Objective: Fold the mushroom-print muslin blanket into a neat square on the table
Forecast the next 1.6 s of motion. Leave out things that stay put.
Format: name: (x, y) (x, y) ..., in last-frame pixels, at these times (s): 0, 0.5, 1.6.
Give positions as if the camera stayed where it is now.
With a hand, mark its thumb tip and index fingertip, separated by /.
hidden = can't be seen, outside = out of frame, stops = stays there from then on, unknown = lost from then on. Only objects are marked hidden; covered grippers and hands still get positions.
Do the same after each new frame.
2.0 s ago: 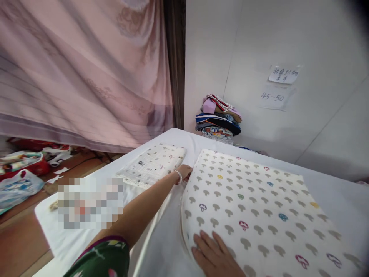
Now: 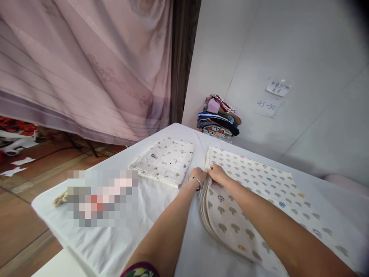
mushroom-print muslin blanket: (262, 197) (258, 198) (245, 193)
right hand: (208, 173)/(208, 172) (207, 169)/(205, 174) (312, 212)/(316, 218)

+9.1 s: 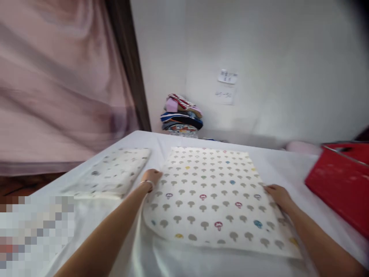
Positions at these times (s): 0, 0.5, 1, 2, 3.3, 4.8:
mushroom-print muslin blanket: (212, 187) (205, 183) (211, 187) (217, 192) (208, 195) (209, 181)
right hand: (265, 187)/(265, 190) (262, 182)/(263, 184) (279, 217)/(277, 215) (257, 244)/(252, 231) (154, 213)/(153, 208) (168, 178)/(167, 179)

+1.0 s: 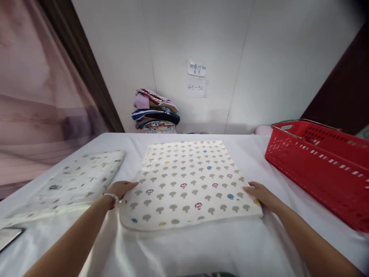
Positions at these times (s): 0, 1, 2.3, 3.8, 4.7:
mushroom-print muslin blanket: (189, 175) (192, 179) (182, 183) (186, 171) (187, 170)
left hand: (139, 182)/(134, 188) (129, 210)/(126, 216) (128, 209)/(131, 205) (133, 189)/(137, 187) (133, 190)/(136, 189)
right hand: (243, 187)/(242, 186) (227, 212)/(225, 203) (132, 212)/(131, 208) (145, 177)/(145, 178) (148, 168)/(150, 163)

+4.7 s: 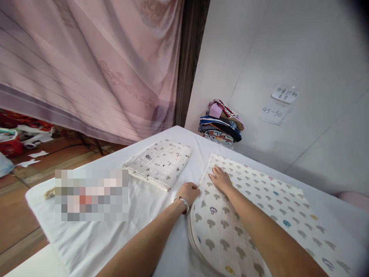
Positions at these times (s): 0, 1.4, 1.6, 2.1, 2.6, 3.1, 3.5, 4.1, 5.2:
mushroom-print muslin blanket: (262, 206) (260, 202) (259, 204) (264, 216) (266, 221) (263, 221) (263, 217) (265, 218) (271, 236)
left hand: (197, 191)/(199, 191) (197, 192)/(198, 192) (197, 192)/(199, 192) (198, 192)/(199, 191) (199, 192)/(198, 191) (198, 189)/(197, 187) (194, 196)/(194, 188) (185, 237)/(201, 232) (181, 253)/(189, 258)
right hand: (210, 174)/(211, 170) (208, 167)/(211, 161) (207, 181)/(209, 173) (202, 211)/(204, 194) (199, 241)/(193, 219) (207, 270)/(197, 246) outside outside unknown

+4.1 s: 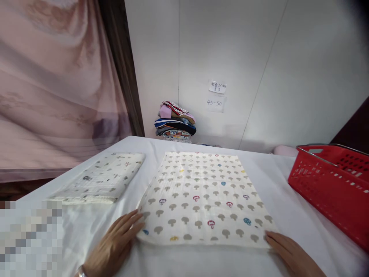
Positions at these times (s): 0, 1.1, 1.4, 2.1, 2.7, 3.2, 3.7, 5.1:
mushroom-print muslin blanket: (203, 189) (205, 200) (209, 216) (204, 191) (204, 190) (204, 189) (203, 190) (198, 188)
left hand: (129, 238)/(146, 225) (120, 251)/(131, 252) (130, 227)/(130, 232) unknown

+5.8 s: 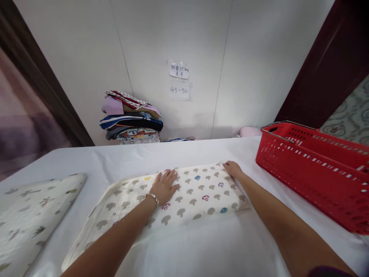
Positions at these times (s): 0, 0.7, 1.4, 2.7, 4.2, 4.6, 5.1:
right hand: (223, 164)/(224, 167) (221, 160)/(220, 163) (220, 166)/(222, 168) (231, 185)/(228, 176) (220, 163)/(219, 161) (202, 177)/(201, 166) (204, 172)/(201, 167)

